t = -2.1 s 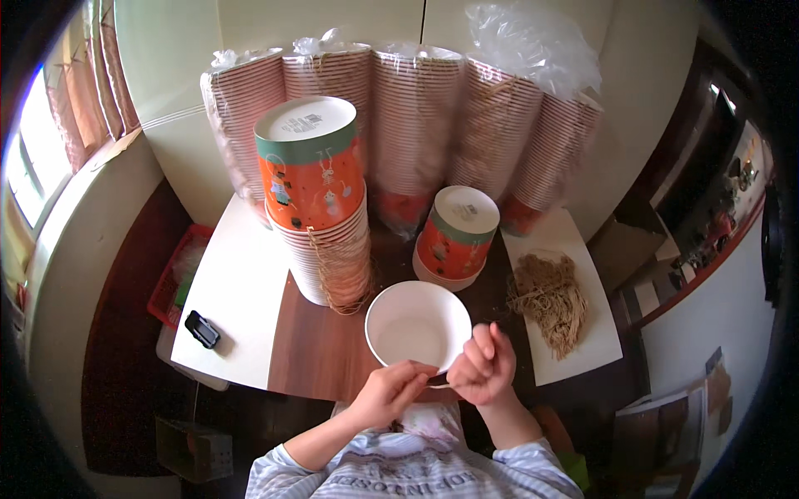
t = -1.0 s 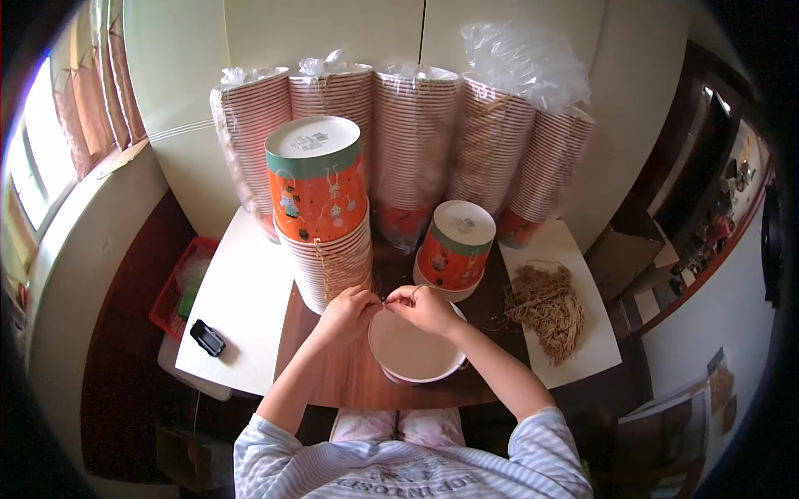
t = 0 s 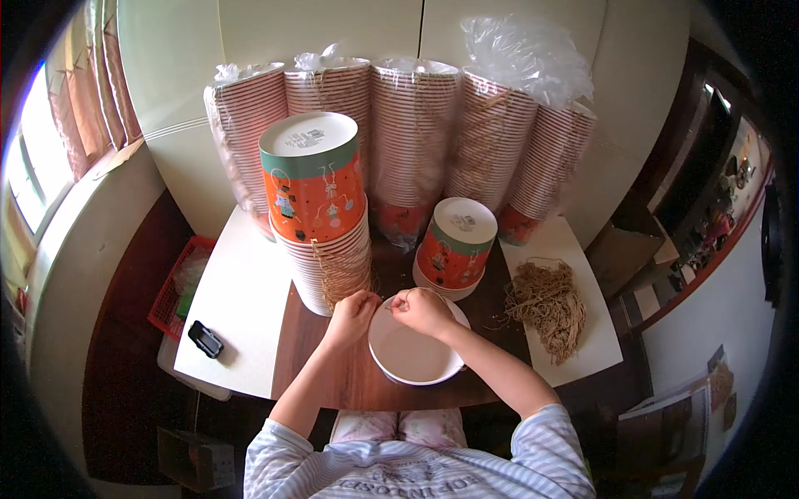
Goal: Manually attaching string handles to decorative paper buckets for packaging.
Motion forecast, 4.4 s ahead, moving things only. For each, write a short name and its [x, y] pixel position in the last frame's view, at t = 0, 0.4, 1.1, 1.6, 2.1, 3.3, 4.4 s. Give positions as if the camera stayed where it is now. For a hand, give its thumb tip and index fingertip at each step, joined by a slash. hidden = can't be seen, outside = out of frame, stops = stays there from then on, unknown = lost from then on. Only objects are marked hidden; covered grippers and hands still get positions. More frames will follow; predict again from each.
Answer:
orange and green paper bucket: [418, 342] [418, 341] [429, 325] stops
piece of tan twine: [386, 304] [388, 305] [409, 323] [420, 316] [407, 326] [391, 334] [400, 339]
left hand: [373, 298]/[376, 300] [376, 308]/[381, 302] [375, 372]/[381, 362] [388, 329]/[392, 322] [403, 333]/[404, 331] [385, 338]/[381, 331] [389, 346]/[393, 335]
right hand: [394, 309]/[396, 305] [392, 309]/[393, 305] [404, 344]/[396, 333] [424, 335]/[398, 303] [412, 334]/[405, 324] [397, 344]/[397, 333] [402, 340]/[409, 328]

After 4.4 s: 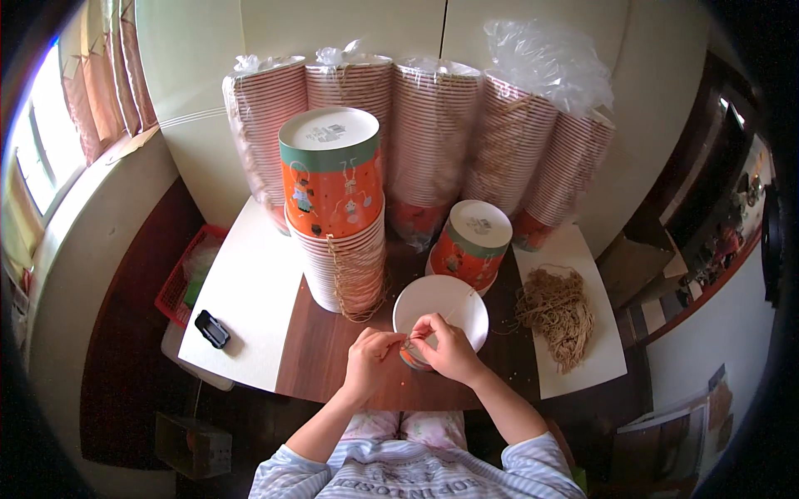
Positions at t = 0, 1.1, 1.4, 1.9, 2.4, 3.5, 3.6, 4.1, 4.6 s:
piece of tan twine: [409, 339] [448, 320] [449, 318] [450, 318] [452, 317] [455, 318] [456, 318] [453, 317] [455, 326]
left hand: [399, 345]/[403, 335] [395, 341]/[394, 331] [393, 343]/[394, 332] [400, 351]/[397, 344] [385, 343]/[383, 343] [389, 341]/[390, 337] [389, 341]/[391, 336] [401, 346]/[397, 339] [386, 353]/[384, 345]
right hand: [412, 340]/[419, 329] [410, 350]/[411, 338] [409, 344]/[411, 339] [412, 339]/[412, 336] [413, 339]/[415, 338] [415, 339]/[419, 339] [414, 339]/[417, 339] [410, 338]/[410, 329] [418, 361]/[420, 353]

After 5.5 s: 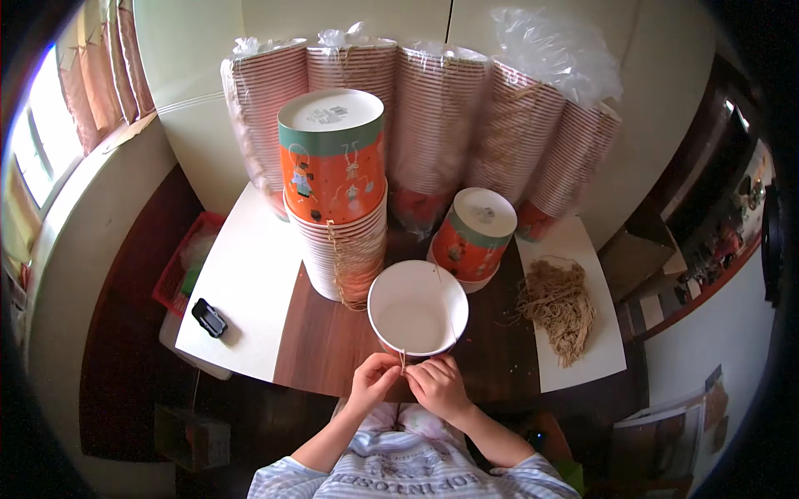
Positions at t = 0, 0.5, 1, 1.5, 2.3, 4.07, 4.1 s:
orange and green paper bucket: [418, 311] [417, 313] [421, 312] [424, 309] [425, 314] [334, 153] [334, 153]
piece of tan twine: [403, 362] [442, 340] [449, 336] [446, 337] [452, 313] hidden hidden
left hand: [397, 368]/[397, 362] [396, 358]/[397, 359] [393, 357]/[391, 358] [391, 343]/[391, 344] [365, 326]/[361, 315] [285, 173]/[290, 188] [285, 174]/[290, 188]
right hand: [409, 375]/[411, 371] [410, 381]/[411, 384] [408, 383]/[411, 385] [407, 386]/[409, 387] [440, 345]/[439, 341] [372, 197]/[387, 165] [373, 199]/[387, 168]

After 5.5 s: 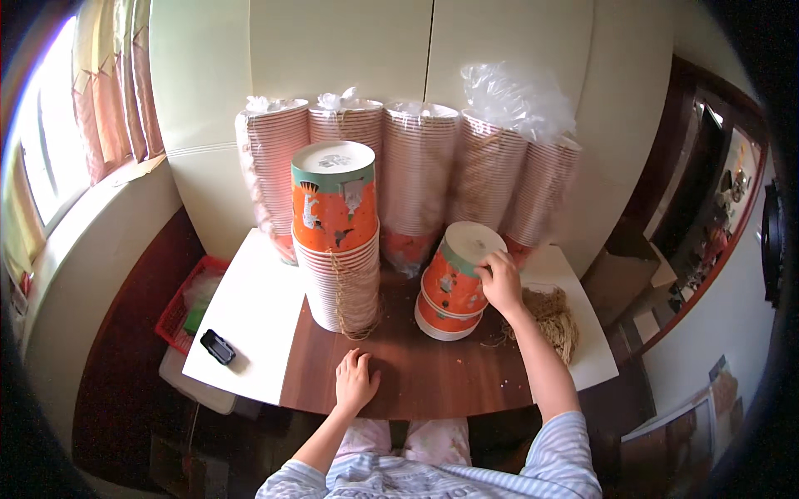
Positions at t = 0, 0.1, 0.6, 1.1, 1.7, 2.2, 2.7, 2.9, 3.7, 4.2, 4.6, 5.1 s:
orange and green paper bucket: [463, 268] [462, 271] [483, 258] [420, 359] [448, 335] [455, 312] [476, 331] stops
orange and green paper bucket: hidden hidden [438, 290] [367, 372] [338, 365] [343, 361] [367, 349] stops
left hand: [377, 373]/[368, 354] [376, 372]/[368, 355] [375, 369]/[368, 358] [373, 392]/[382, 393] [314, 414]/[313, 410] [347, 406]/[348, 401] [368, 395]/[372, 386] [347, 388]/[333, 371] [315, 368]/[306, 358] [317, 374]/[315, 367] [318, 378]/[320, 374] [330, 388]/[326, 387]
right hand: [478, 267]/[484, 266] [476, 267]/[482, 265] [516, 277]/[526, 276] [469, 374]/[476, 372] [485, 369]/[475, 360] [478, 348]/[471, 338] [491, 375]/[483, 369] [470, 389]/[480, 378] [429, 398]/[434, 389] [426, 405]/[431, 394] [422, 419]/[426, 400] [408, 381]/[419, 354]

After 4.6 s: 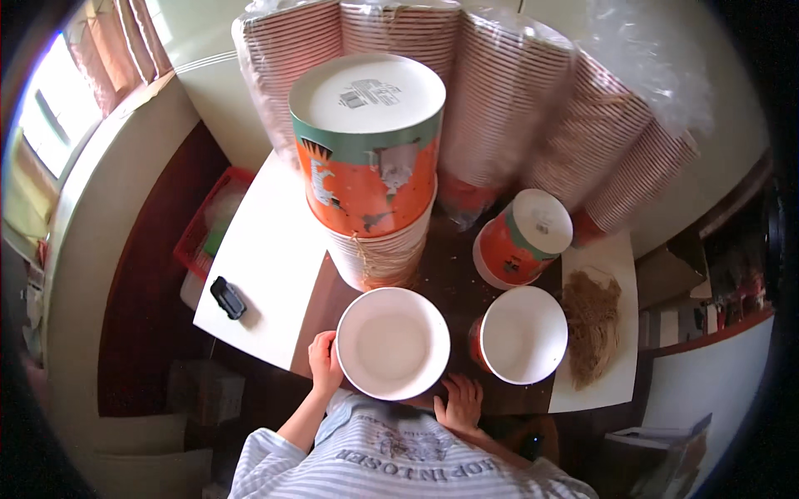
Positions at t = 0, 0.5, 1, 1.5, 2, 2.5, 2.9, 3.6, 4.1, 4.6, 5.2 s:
orange and green paper bucket: [392, 343] [389, 343] [408, 386] [412, 380] [410, 367] [433, 358] [446, 367] [457, 365] stops
piece of tan twine: hidden hidden hidden hidden hidden hidden hidden [632, 301] [480, 377] [496, 348] [486, 369]
left hand: [335, 341]/[337, 336] [345, 367]/[341, 362] [357, 359]/[354, 355] [361, 341]/[362, 337] [363, 332]/[364, 324] [388, 340]/[382, 331] [401, 354]/[395, 344] [401, 343]/[398, 326] [456, 379]/[463, 367] [390, 357]/[385, 353] [413, 379]/[412, 372]
right hand: [437, 397]/[446, 380] [431, 376]/[452, 339] [449, 400]/[451, 359] [448, 390]/[449, 364] [459, 390]/[463, 371] [505, 377]/[508, 365] [572, 332]/[580, 326] [650, 298]/[645, 301] [514, 376]/[505, 378] [601, 331]/[596, 334] [434, 376]/[431, 351]

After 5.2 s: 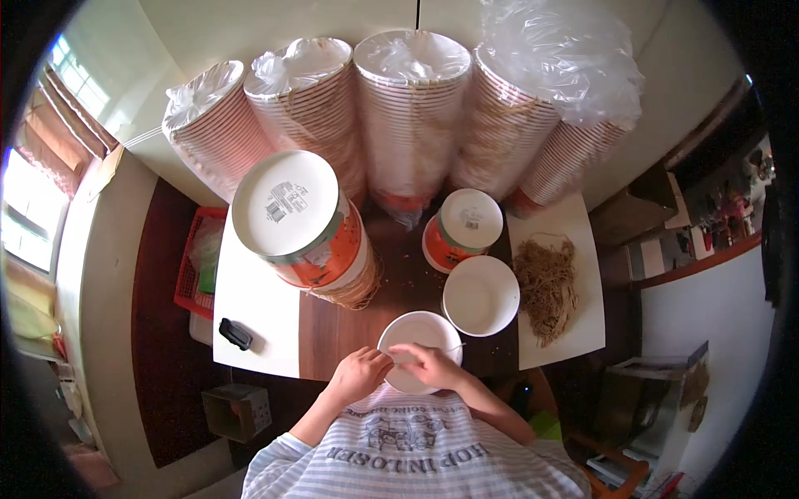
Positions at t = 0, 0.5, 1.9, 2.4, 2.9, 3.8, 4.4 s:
piece of tan twine: [443, 351] [387, 347] [381, 346] [382, 345] [377, 340] [384, 338] [384, 342]
left hand: [388, 368]/[387, 362] [367, 353]/[368, 345] [373, 352]/[375, 343] [376, 350]/[377, 342] [355, 343]/[359, 342] [378, 343]/[380, 341] [376, 344]/[379, 343]
right hand: [402, 363]/[396, 345] [391, 350]/[392, 346] [387, 343]/[392, 343] [385, 344]/[390, 344] [394, 356]/[396, 348] [394, 345]/[390, 334] [384, 349]/[385, 340]

